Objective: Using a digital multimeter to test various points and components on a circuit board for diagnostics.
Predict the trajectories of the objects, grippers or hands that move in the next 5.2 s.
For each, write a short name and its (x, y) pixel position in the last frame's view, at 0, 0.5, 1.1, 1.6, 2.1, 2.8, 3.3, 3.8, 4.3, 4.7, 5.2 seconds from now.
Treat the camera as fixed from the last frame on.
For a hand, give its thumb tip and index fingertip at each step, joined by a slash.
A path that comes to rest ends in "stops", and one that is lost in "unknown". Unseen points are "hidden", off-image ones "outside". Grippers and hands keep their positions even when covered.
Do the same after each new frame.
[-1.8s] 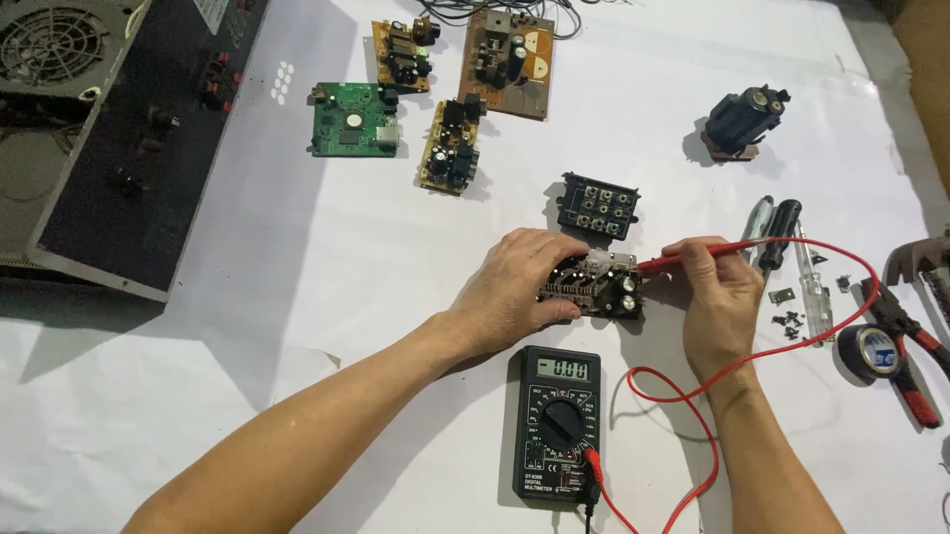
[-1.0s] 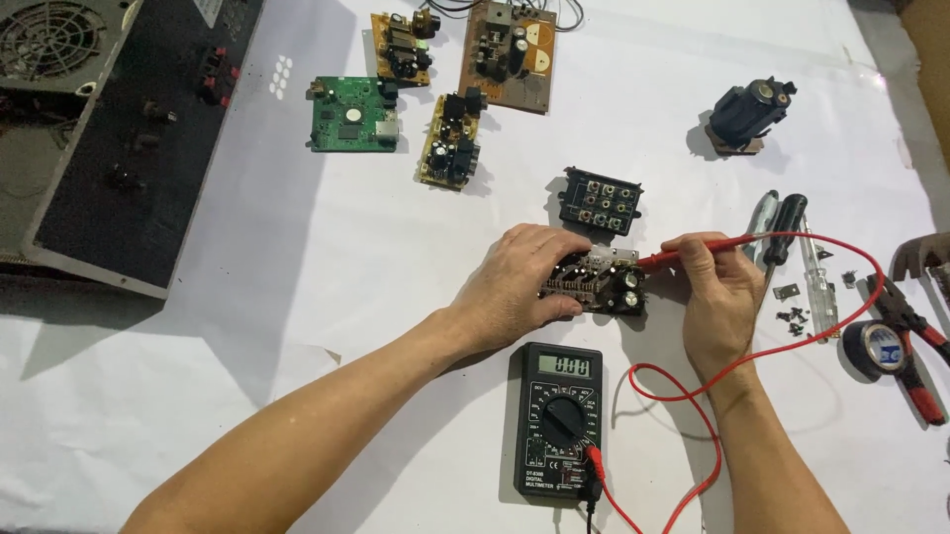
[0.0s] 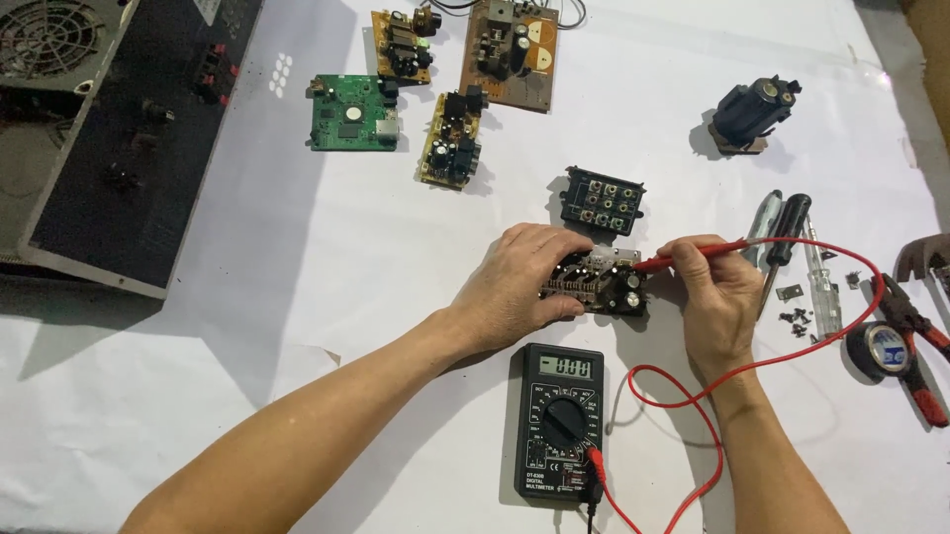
red multimeter probe: (687, 255) (690, 256) (693, 256) (691, 254) (699, 253) (698, 253) (698, 252) (697, 251) (697, 253) (696, 255) (720, 251)
right hand: (686, 237)/(665, 251) (686, 234)/(662, 249) (688, 237)/(662, 252) (688, 235)/(663, 251) (710, 232)/(682, 246) (696, 231)/(672, 248) (698, 231)/(673, 249) (697, 232)/(671, 246) (699, 232)/(673, 246) (695, 234)/(672, 251) (719, 233)/(686, 253)

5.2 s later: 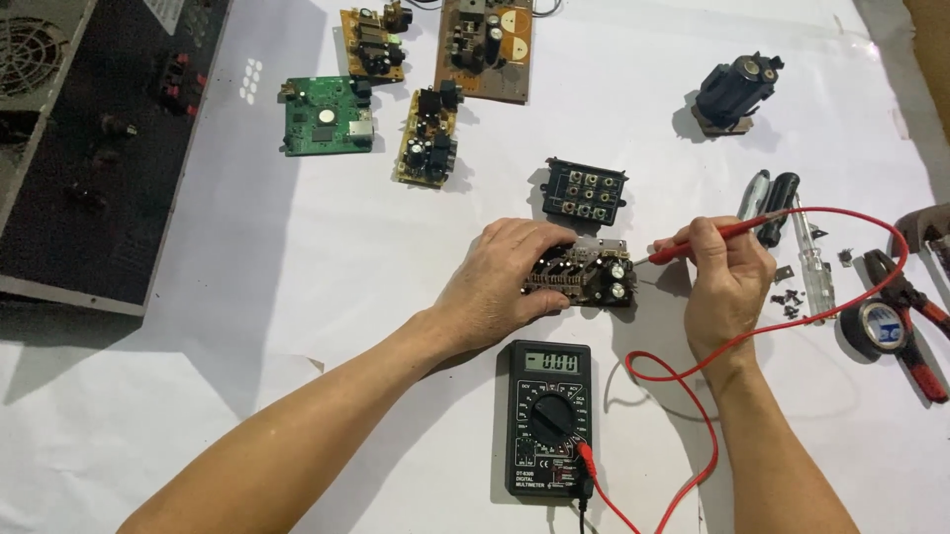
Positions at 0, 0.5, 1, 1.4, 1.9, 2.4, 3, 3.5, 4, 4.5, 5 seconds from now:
red multimeter probe: (704, 237) (700, 240) (687, 239) (679, 241) (680, 241) (688, 241) (702, 244) (692, 252) (687, 255) (683, 257) (688, 252)
right hand: (702, 219)/(670, 241) (699, 217)/(669, 239) (683, 217)/(657, 238) (676, 221)/(651, 238) (674, 219)/(648, 239) (684, 220)/(660, 246) (703, 224)/(674, 246) (684, 234)/(666, 250) (653, 247)/(645, 255) stops

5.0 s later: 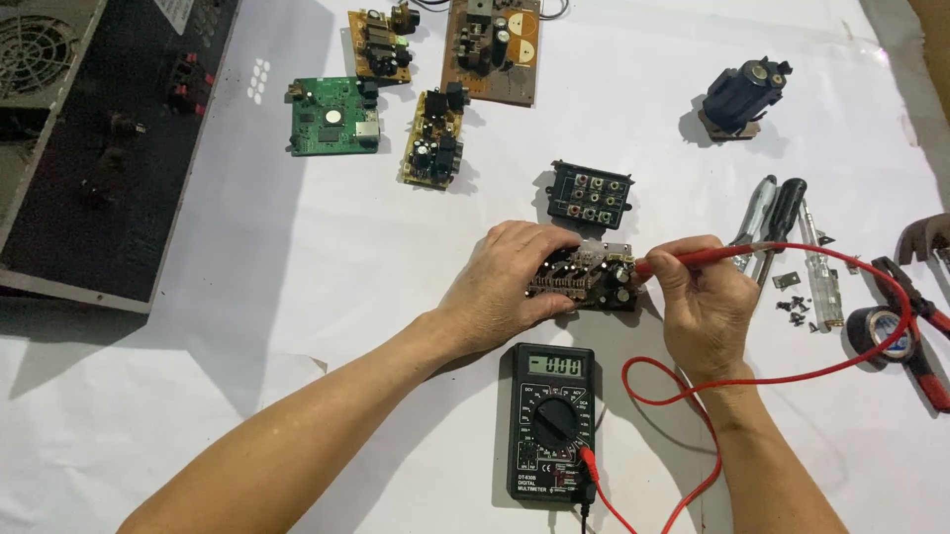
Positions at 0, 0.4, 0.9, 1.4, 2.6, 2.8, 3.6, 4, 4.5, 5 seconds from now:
red multimeter probe: (695, 257) (694, 256) (695, 257) (691, 260) (689, 261) (698, 256) (697, 256) (700, 256) (678, 267) (655, 272)
right hand: (661, 250)/(652, 258) (664, 250)/(652, 255) (658, 249)/(652, 259) (662, 250)/(651, 259) (659, 251)/(650, 258) (663, 246)/(653, 258) (664, 245)/(654, 257) (662, 246)/(653, 258) (648, 256)/(640, 267) (626, 264)/(622, 270)

